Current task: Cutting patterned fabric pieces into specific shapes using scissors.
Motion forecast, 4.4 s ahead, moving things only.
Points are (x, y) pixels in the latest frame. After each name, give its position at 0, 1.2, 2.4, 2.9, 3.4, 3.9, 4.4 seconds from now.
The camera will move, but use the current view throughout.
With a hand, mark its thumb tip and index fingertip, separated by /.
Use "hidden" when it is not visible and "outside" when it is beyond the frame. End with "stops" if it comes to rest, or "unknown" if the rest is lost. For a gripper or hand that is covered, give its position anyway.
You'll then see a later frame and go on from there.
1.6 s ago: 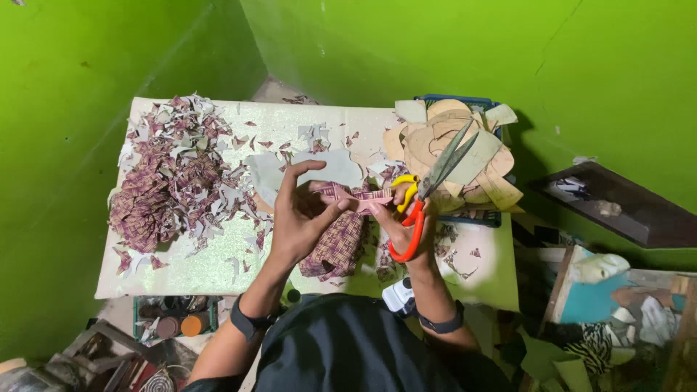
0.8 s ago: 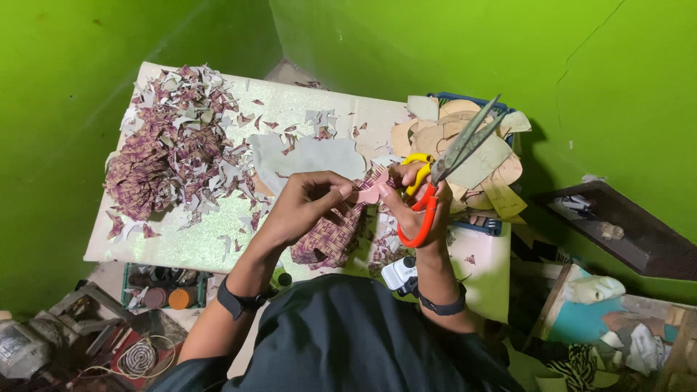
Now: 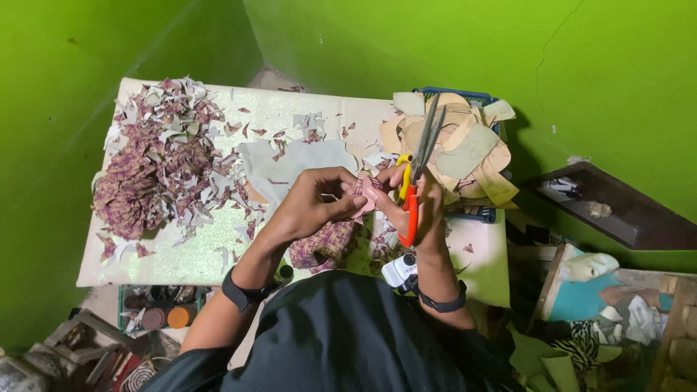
scissors with orange and yellow handles: (414, 174) (422, 173) (393, 217) (390, 211) stops
pink template with purple patterned fabric piece: (363, 193) (352, 172) (338, 149) (336, 149) (329, 145) (332, 149) (341, 152)
left hand: (359, 198)/(358, 196) (358, 181)/(355, 170) (355, 160)/(342, 143) (356, 157)/(342, 143) (348, 157)/(336, 136) (353, 163)/(345, 139) (363, 170)/(355, 147)
right hand: (371, 190)/(396, 181) (378, 190)/(397, 181) (387, 249)/(389, 200) (385, 248)/(378, 197) (385, 249)/(380, 202) (391, 242)/(381, 223) (393, 245)/(386, 208)

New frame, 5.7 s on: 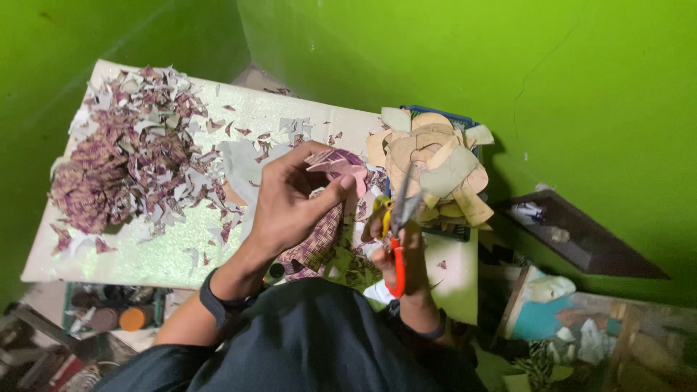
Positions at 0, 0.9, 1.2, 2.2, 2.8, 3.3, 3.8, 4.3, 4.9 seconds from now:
scissors with orange and yellow handles: (394, 231) (377, 230) (384, 223) (389, 227) (375, 236) (376, 235) (377, 230) (378, 227) (415, 209)
pink template with purple patterned fabric piece: (344, 167) (344, 168) (348, 172) (351, 174) (348, 183) (347, 182) (354, 186) (350, 181) (359, 209)
left hand: (347, 179)/(345, 164) (349, 180)/(348, 168) (350, 186)/(351, 175) (350, 184)/(343, 178) (349, 197)/(337, 178) (350, 198)/(339, 177) (357, 197)/(352, 188) (348, 191)/(346, 177) (355, 226)/(349, 214)
right hand: (373, 253)/(378, 227) (373, 257)/(362, 237) (377, 255)/(365, 237) (376, 251)/(372, 235) (374, 268)/(362, 247) (372, 265)/(365, 250) (368, 249)/(364, 240) (375, 256)/(364, 249) (371, 216)/(387, 210)

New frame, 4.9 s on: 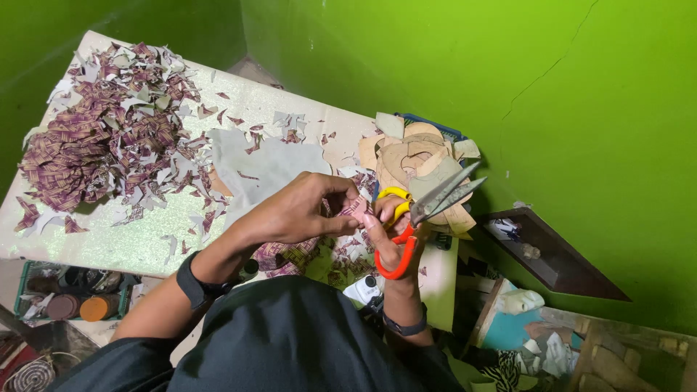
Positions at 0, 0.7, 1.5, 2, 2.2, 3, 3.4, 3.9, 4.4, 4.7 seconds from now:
scissors with orange and yellow handles: (413, 216) (370, 231) (365, 232) (368, 230) (367, 229) (367, 208) (380, 214) (360, 223) (317, 210) (264, 206)
pink template with purple patterned fabric piece: (358, 210) (348, 175) (352, 183) (360, 192) (358, 189) (334, 173) (330, 196) (317, 220) (258, 215) (197, 211)
left hand: (355, 226)/(350, 214) (344, 183)/(341, 178) (348, 192)/(347, 186) (358, 198)/(357, 193) (354, 197)/(355, 191) (332, 180)/(329, 173) (324, 197)/(321, 188) (300, 217)/(298, 204) (238, 225)/(259, 211) (170, 224)/(189, 204)
right hand: (369, 218)/(386, 214) (368, 252)/(349, 241) (363, 256)/(348, 237) (369, 259)/(350, 235) (369, 261)/(353, 243) (347, 225)/(353, 212) (338, 215)/(356, 214) (328, 229)/(346, 223) (279, 211)/(296, 213) (224, 208)/(242, 212)

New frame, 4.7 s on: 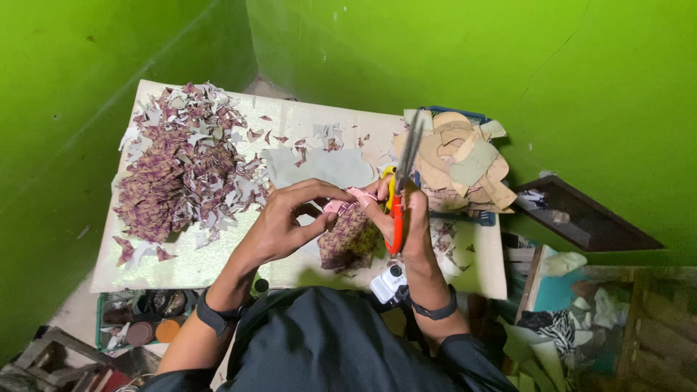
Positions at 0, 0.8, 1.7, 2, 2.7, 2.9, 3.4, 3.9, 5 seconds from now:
scissors with orange and yellow handles: (399, 189) (339, 213) (329, 257) (327, 260) (321, 253) (316, 255) (321, 257) (320, 258) (318, 270)
pink template with purple patterned fabric piece: (346, 203) (274, 228) (257, 190) (267, 197) (265, 201) (262, 201) (267, 208) (264, 210) (255, 196)
left hand: (331, 216)/(345, 196) (260, 254)/(284, 217) (260, 215)/(267, 163) (268, 220)/(279, 173) (266, 226)/(282, 176) (264, 226)/(278, 176) (272, 233)/(287, 185) (268, 234)/(286, 185) (247, 230)/(274, 184)
right hand: (362, 198)/(381, 198) (301, 219)/(319, 219) (310, 268)/(317, 261) (315, 267)/(317, 260) (298, 260)/(313, 262) (299, 287)/(312, 261) (305, 298)/(315, 256) (299, 296)/(315, 271) (309, 315)/(316, 273)

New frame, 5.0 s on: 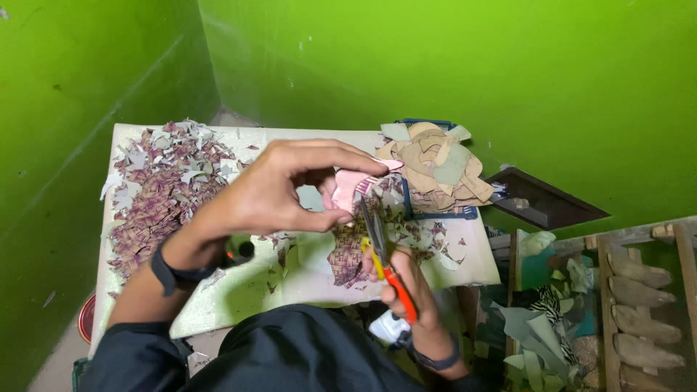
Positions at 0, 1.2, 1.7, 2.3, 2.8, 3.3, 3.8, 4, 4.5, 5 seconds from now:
scissors with orange and yellow handles: (383, 261) (408, 245) (403, 247) (391, 250) (381, 254) (370, 271) (367, 277) (365, 276) (357, 276) (356, 269)
pink template with purple patterned fabric piece: (354, 185) (337, 208) (344, 211) (348, 214) (314, 189) (315, 194) (315, 204) (314, 204) (314, 209) (327, 210)
left hand: (344, 218)/(376, 171) (305, 230)/(374, 213) (309, 234)/(379, 222) (311, 233)/(376, 222) (318, 198)/(325, 169) (311, 202)/(309, 184) (314, 210)/(309, 194) (314, 212)/(309, 197) (313, 214)/(307, 201) (327, 218)/(319, 206)
right hand: (394, 297)/(372, 269) (427, 275)/(420, 266) (407, 275)/(414, 266) (394, 263)/(399, 263) (385, 278)/(377, 276) (361, 288)/(375, 282) (353, 295)/(378, 277) (352, 297)/(377, 282) (341, 297)/(371, 283) (338, 275)/(356, 266)

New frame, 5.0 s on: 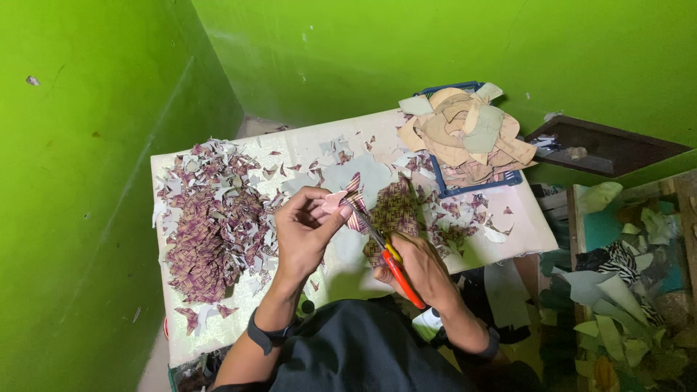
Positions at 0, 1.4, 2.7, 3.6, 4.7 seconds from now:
scissors with orange and yellow handles: (387, 250) (427, 233) (432, 240) stops
pink template with purple patterned fabric piece: (344, 203) (353, 200) (362, 237) (161, 330) (153, 305)
left hand: (346, 211)/(335, 199) (356, 206)/(351, 200) (373, 237)/(364, 237) (159, 338)/(157, 330) (151, 304)/(157, 296)
right hand: (368, 265)/(385, 251) (435, 234)/(446, 235) (383, 242)/(374, 235) (189, 313)/(190, 308) (217, 279)/(224, 255)

